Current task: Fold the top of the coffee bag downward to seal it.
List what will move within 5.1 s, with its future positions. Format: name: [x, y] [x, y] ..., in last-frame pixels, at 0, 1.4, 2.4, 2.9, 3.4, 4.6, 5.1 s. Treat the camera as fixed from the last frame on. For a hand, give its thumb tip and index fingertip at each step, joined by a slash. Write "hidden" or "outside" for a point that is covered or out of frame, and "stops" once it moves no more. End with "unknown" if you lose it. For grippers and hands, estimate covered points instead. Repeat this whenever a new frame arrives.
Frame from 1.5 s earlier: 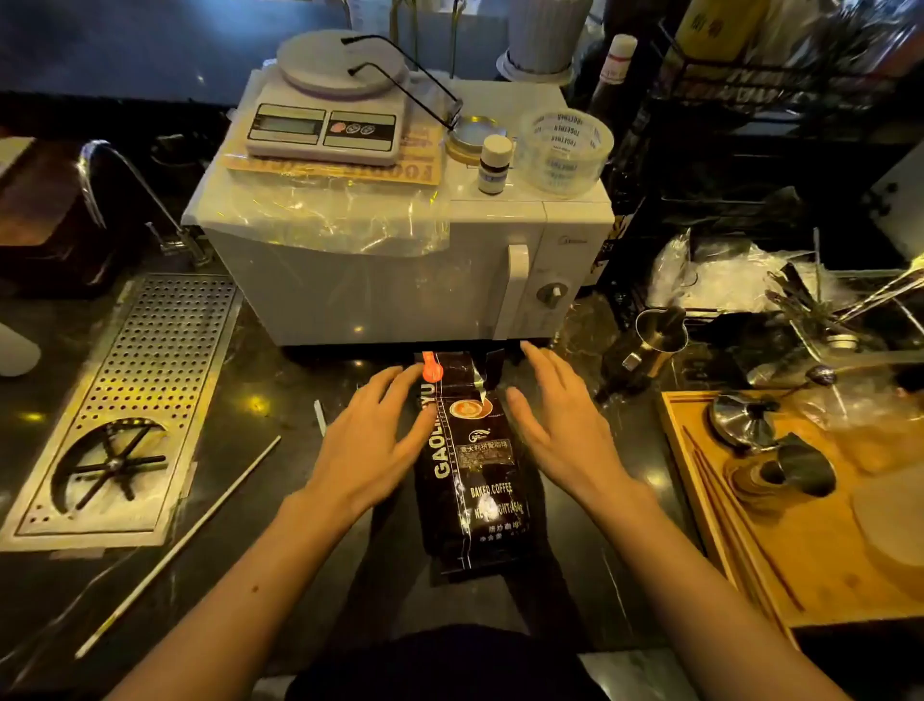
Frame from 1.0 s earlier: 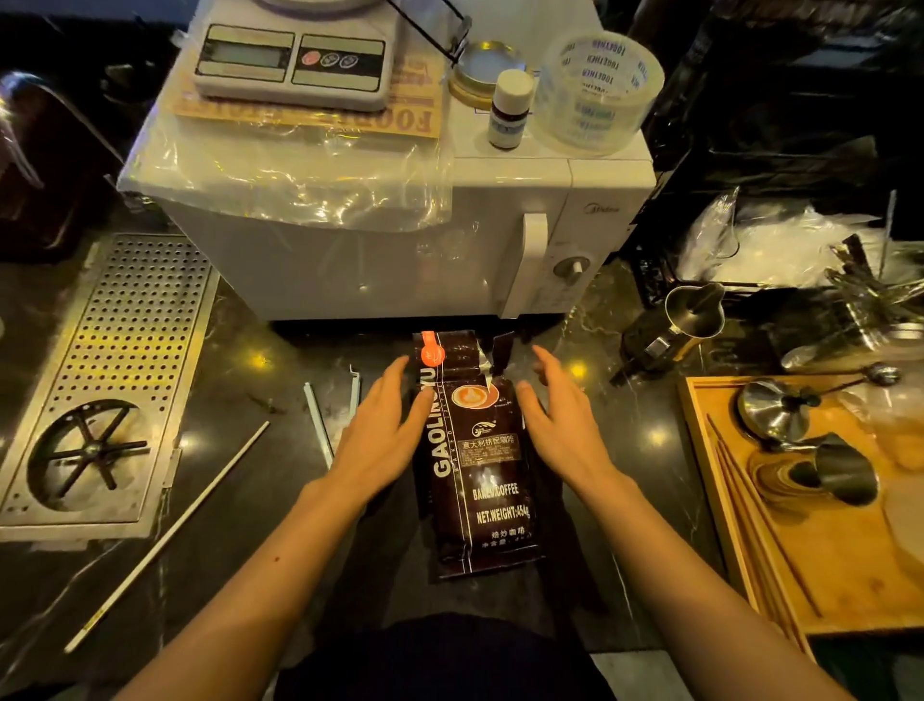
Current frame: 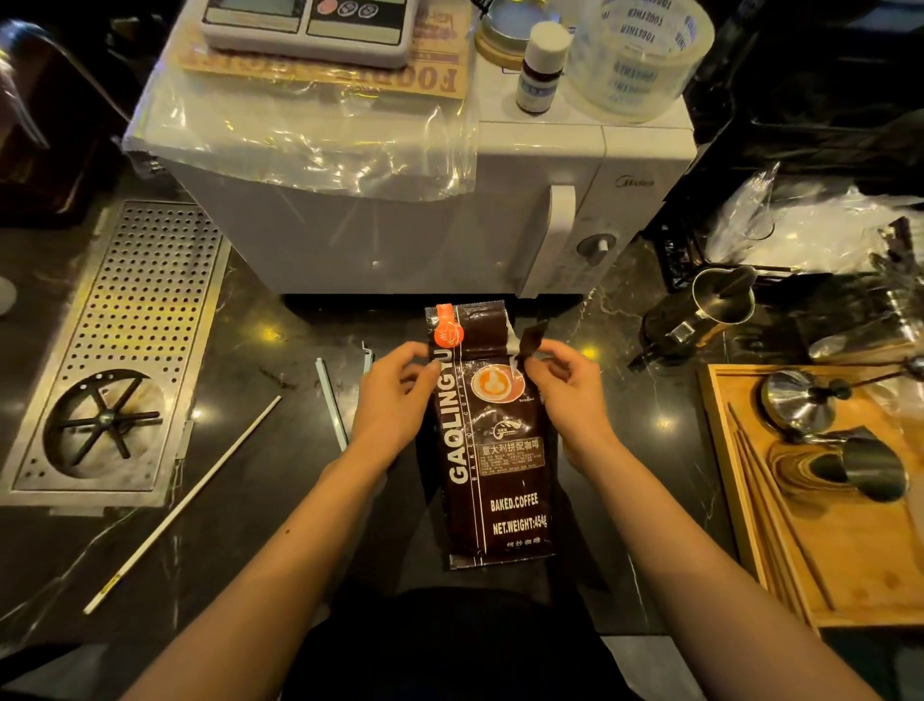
dark brown coffee bag: [489, 437] [464, 476] [464, 474] [467, 472] [462, 476] [461, 464] [462, 457]
left hand: [437, 365]/[445, 361] [446, 430]/[439, 396] [459, 409]/[458, 405] [446, 399]/[456, 402] [443, 411]/[448, 394] [454, 383]/[452, 377] [442, 373]/[447, 369]
right hand: [529, 362]/[517, 346] [522, 420]/[523, 396] [480, 402]/[476, 407] [490, 400]/[493, 404] [480, 404]/[479, 405] [473, 378]/[471, 380] [481, 365]/[493, 378]

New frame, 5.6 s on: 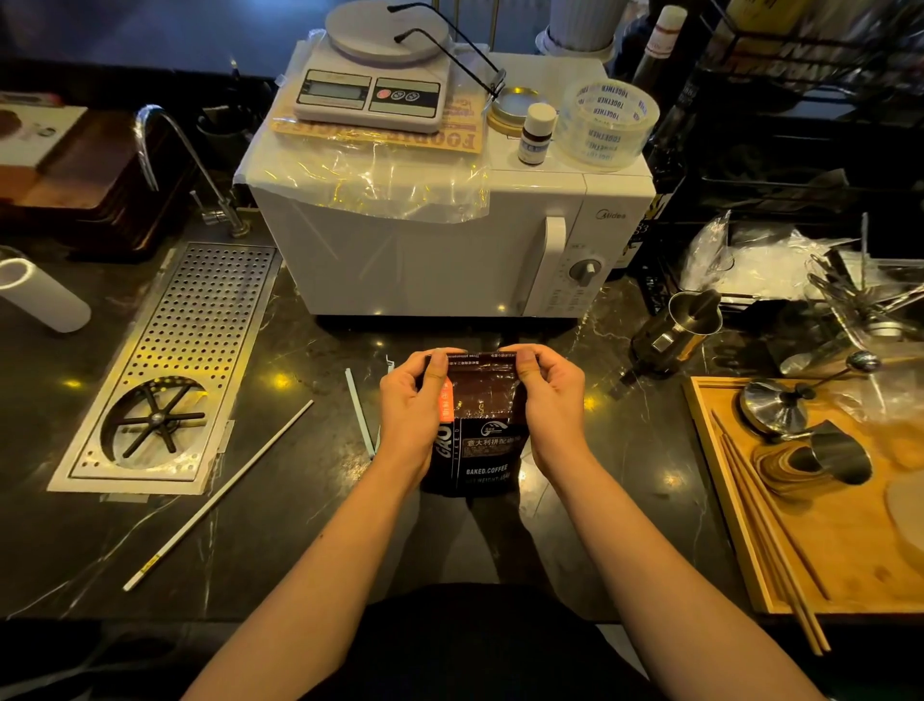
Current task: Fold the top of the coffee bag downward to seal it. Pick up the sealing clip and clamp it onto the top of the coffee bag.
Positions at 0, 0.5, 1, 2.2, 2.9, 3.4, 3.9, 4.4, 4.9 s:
dark brown coffee bag: [479, 425] [479, 426] [479, 430] [480, 429] [478, 440] [411, 457] [297, 499] [272, 511] [336, 476]
light blue sealing clip: [364, 412] [364, 412] [364, 412] [364, 412] [364, 412] [364, 412] [364, 412] [336, 421] [394, 393]
left hand: [445, 352]/[464, 353] [455, 368]/[460, 363] [462, 383]/[463, 371] [461, 380]/[465, 373] [457, 400]/[458, 380] [369, 436]/[367, 416] [246, 493]/[228, 473] [221, 507]/[206, 487] [300, 451]/[288, 431]
right hand: [520, 347]/[500, 354] [518, 351]/[503, 351] [502, 377]/[506, 375] [519, 386]/[517, 372] [498, 393]/[505, 395] [471, 401]/[460, 387] [357, 427]/[369, 403] [338, 447]/[362, 433] [428, 423]/[435, 422]

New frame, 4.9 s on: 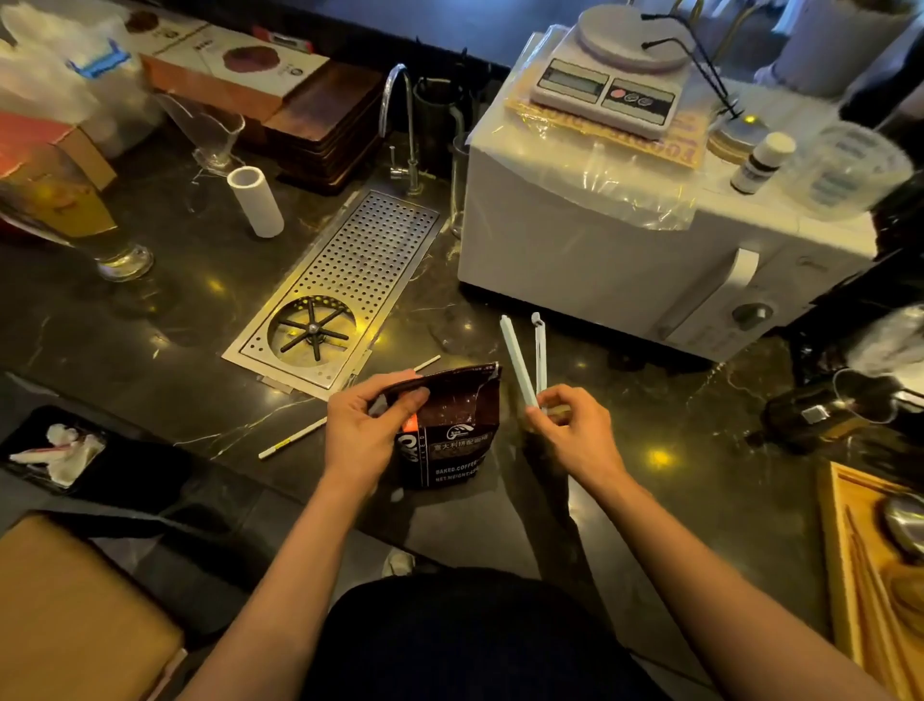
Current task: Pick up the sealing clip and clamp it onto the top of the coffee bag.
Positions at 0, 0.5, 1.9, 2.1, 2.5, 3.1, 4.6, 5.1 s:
dark brown coffee bag: [449, 426] [522, 429] [569, 446] stops
light blue sealing clip: [527, 364] [611, 347] [610, 401] [606, 401] [590, 401] [580, 401] [575, 393] [560, 390]
left hand: [422, 395]/[420, 374] [511, 383]/[518, 368] [564, 397]/[571, 376] [566, 397]/[571, 376] [569, 395]/[572, 377] [565, 398]/[535, 339] [529, 387]/[532, 366] [527, 389]/[531, 363]
right hand: [527, 407]/[534, 408] [628, 415]/[626, 403] [660, 428]/[662, 397] [649, 426]/[652, 394] [629, 422]/[634, 392] [621, 419]/[627, 391] [605, 398]/[594, 366] [556, 377]/[536, 359]

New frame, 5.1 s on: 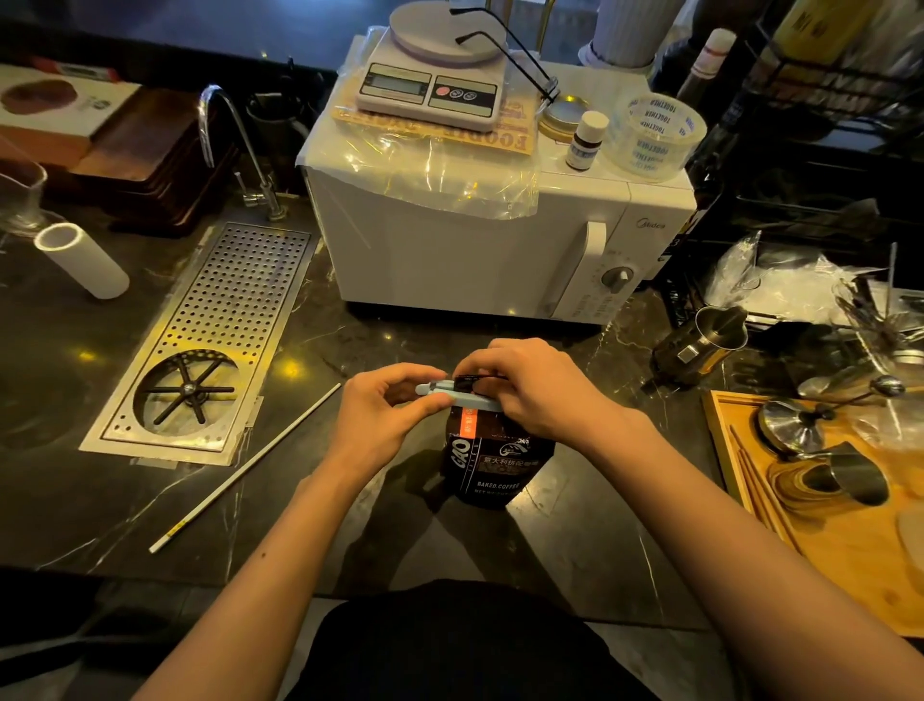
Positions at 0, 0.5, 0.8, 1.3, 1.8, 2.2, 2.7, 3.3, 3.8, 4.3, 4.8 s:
light blue sealing clip: [474, 397] [470, 397] [470, 395] [474, 401] [479, 402] [477, 405] [487, 409] [490, 408] [498, 416] stops
left hand: [447, 399]/[446, 371] [446, 395]/[448, 380] [450, 391]/[449, 381] [451, 399]/[451, 386] [456, 402]/[451, 394] [475, 405]/[469, 388] [471, 407]/[463, 393] [470, 409]/[461, 389] [502, 396]/[506, 388] [493, 405]/[486, 398] [474, 398]/[480, 395]
right hand: [472, 382]/[451, 367] [473, 378]/[453, 366] [472, 382]/[455, 363] [465, 400]/[462, 371] [465, 403]/[469, 377] [483, 411]/[486, 391] [511, 419]/[507, 388] [542, 418]/[538, 393] [516, 398]/[506, 390] [512, 400]/[517, 401] [528, 395]/[526, 397]

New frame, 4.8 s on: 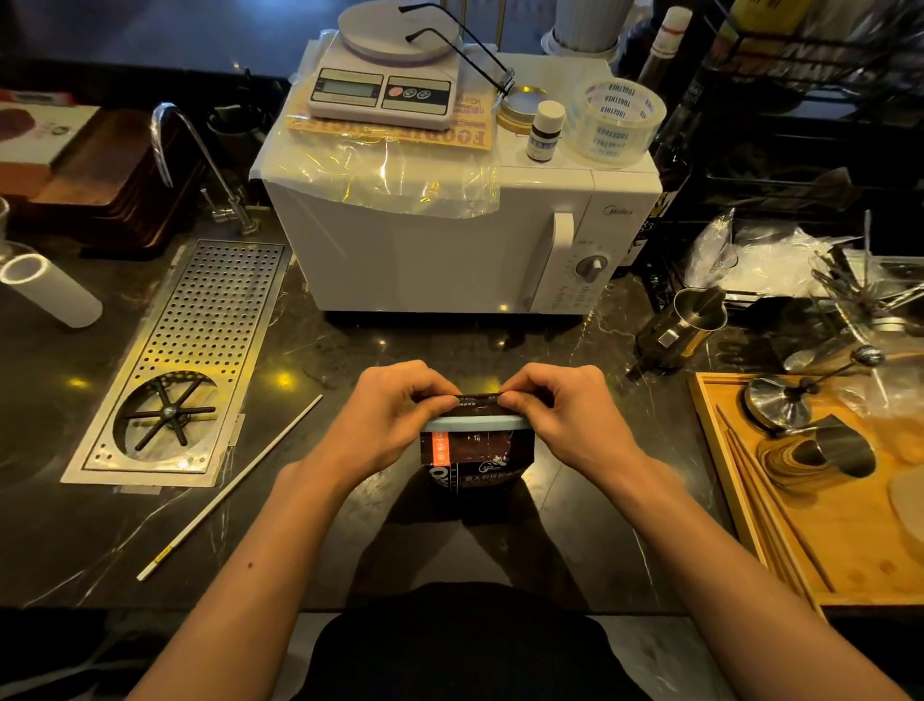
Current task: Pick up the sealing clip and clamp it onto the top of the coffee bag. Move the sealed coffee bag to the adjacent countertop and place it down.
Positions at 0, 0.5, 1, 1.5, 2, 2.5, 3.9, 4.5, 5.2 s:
dark brown coffee bag: [478, 451] [475, 447] [477, 436] [479, 419] [477, 412] [475, 407] [432, 299] [645, 402] hidden
light blue sealing clip: [474, 423] [470, 415] [468, 393] [467, 372] [464, 354] [464, 344] [419, 213] [671, 291] hidden
left hand: [449, 401]/[454, 398] [432, 390]/[442, 387] [463, 441]/[428, 380] [471, 467]/[432, 399] [465, 462]/[427, 394] [475, 481]/[424, 385] [418, 409]/[350, 282] [587, 526]/[566, 348] unknown
right hand: [503, 395]/[502, 396] [517, 381]/[510, 385] [511, 421]/[512, 394] [487, 464]/[518, 406] [489, 455]/[519, 402] [483, 471]/[522, 393] [431, 399]/[511, 303] [608, 516]/[755, 441] unknown

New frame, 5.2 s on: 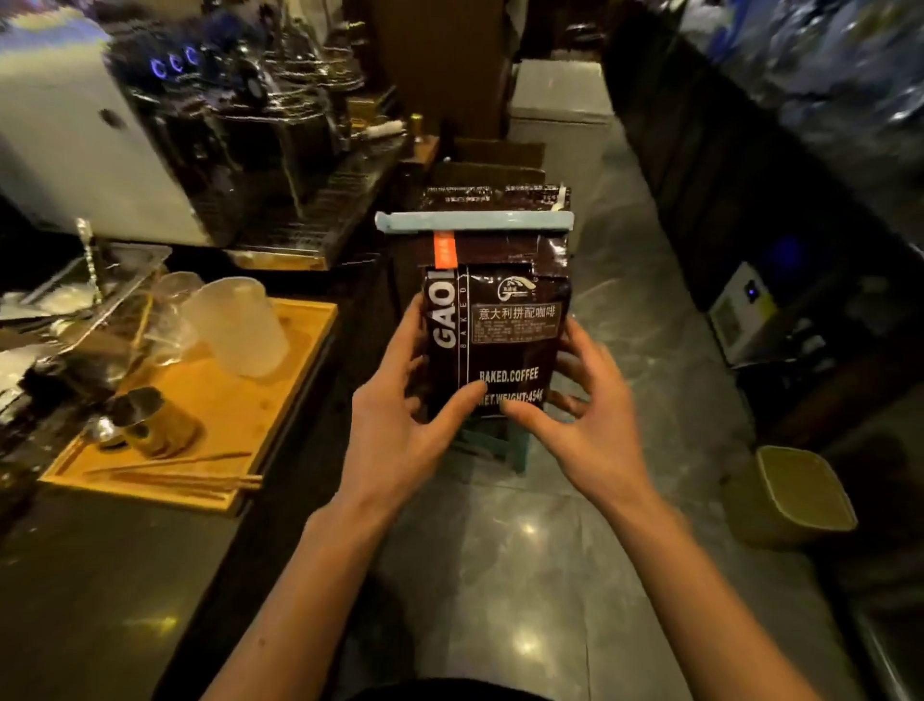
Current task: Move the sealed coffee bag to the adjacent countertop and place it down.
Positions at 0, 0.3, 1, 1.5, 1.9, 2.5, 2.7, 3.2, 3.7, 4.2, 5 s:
dark brown coffee bag: [495, 304] [610, 275] [585, 186] [748, 154] [820, 116] [810, 67] [825, 69] [918, 60] outside outside outside
light blue sealing clip: [475, 221] [608, 197] [590, 130] [760, 105] [831, 75] [821, 36] [837, 39] outside outside outside outside
left hand: [489, 387]/[427, 287] [582, 343]/[545, 249] [565, 235]/[548, 169] [725, 191]/[713, 140] [795, 150]/[783, 104] [789, 90]/[782, 61] [804, 89]/[801, 61] [895, 74]/[898, 49] [917, 96]/outside [917, 118]/outside outside
right hand: [505, 402]/[560, 311] [616, 347]/[665, 292] [596, 232]/[636, 195] [752, 187]/[792, 161] [819, 149]/[857, 118] [806, 91]/[834, 72] [822, 91]/[851, 73] [908, 83]/outside outside [923, 126]/outside outside

